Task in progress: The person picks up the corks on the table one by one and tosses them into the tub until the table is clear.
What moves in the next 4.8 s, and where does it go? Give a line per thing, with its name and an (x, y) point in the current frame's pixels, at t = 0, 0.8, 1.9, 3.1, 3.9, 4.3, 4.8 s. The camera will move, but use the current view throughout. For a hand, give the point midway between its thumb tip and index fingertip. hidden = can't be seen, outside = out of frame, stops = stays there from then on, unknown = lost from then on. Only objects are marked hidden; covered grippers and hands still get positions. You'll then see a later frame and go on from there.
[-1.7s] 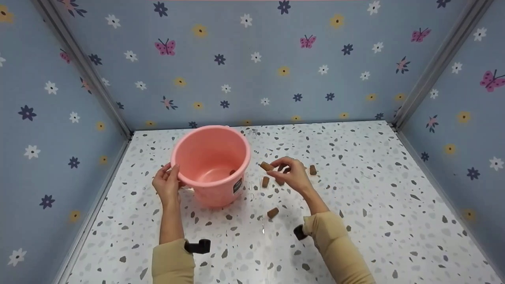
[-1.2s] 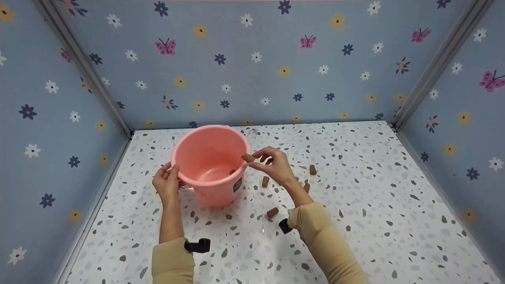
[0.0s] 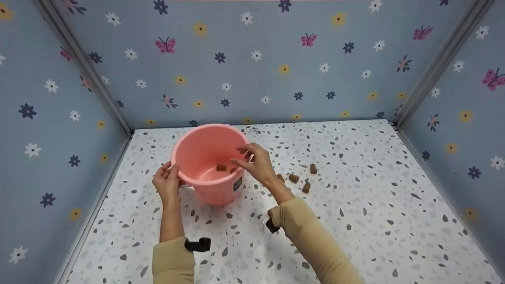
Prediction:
right hand: (229, 151) (241, 161) (260, 182) (267, 206) (267, 208) (267, 207) (266, 201)

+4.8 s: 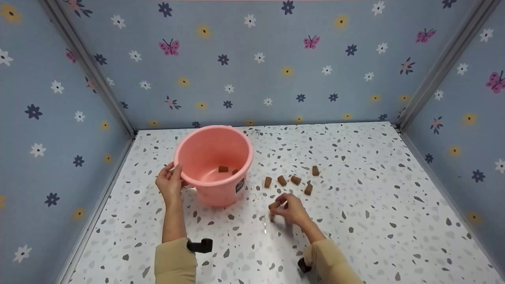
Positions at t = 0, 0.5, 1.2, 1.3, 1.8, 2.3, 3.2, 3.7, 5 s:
brown cork: (274, 206) (272, 194) (265, 181) (263, 179) (253, 169) (243, 158) (231, 152) (234, 171) (234, 171)
right hand: (268, 202) (265, 192) (258, 178) (257, 176) (247, 166) (236, 156) (224, 149) (230, 145) (279, 145)

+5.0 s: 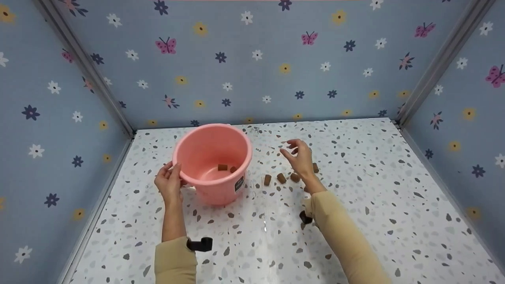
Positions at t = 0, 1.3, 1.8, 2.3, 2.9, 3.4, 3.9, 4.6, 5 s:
brown cork: (316, 168) (316, 168) (315, 167) (314, 167) (315, 167) (314, 167) (312, 164) (301, 155) (289, 151)
right hand: (278, 143) (309, 160) (311, 164) (310, 164) (310, 166) (310, 166) (308, 163) (295, 154) (284, 150)

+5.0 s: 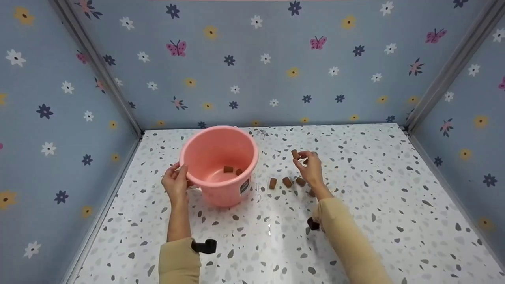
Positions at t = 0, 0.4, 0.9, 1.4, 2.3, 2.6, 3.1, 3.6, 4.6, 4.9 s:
brown cork: (295, 155) (286, 152) (272, 150) (256, 150) (226, 173) (217, 180) stops
right hand: (290, 154) (281, 152) (267, 149) (252, 151) (232, 153) (234, 154) (240, 160) (255, 166) (295, 170) (303, 173)

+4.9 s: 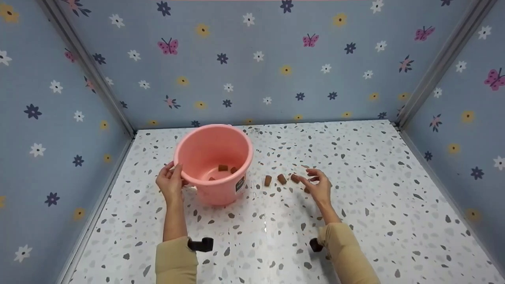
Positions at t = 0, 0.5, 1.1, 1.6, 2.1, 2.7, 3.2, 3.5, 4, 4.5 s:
brown cork: (307, 190) (307, 190) (308, 188) (308, 188) (308, 187) (300, 180) (288, 173) (278, 167) (264, 161) (248, 156)
right hand: (297, 170) (302, 177) (303, 183) (303, 184) (301, 184) (296, 177) (282, 170) (272, 164) (258, 158) (242, 154)

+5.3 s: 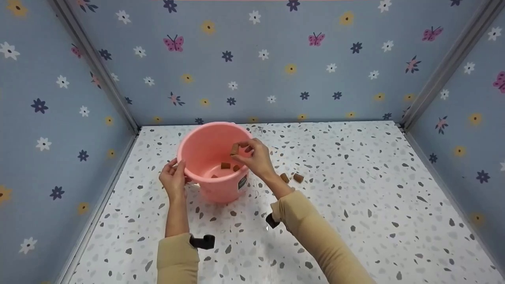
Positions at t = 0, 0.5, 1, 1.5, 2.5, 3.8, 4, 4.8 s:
brown cork: (234, 149) (229, 160) (225, 171) stops
right hand: (229, 147) (229, 144) (237, 141) (255, 140) (283, 156) (295, 174) stops

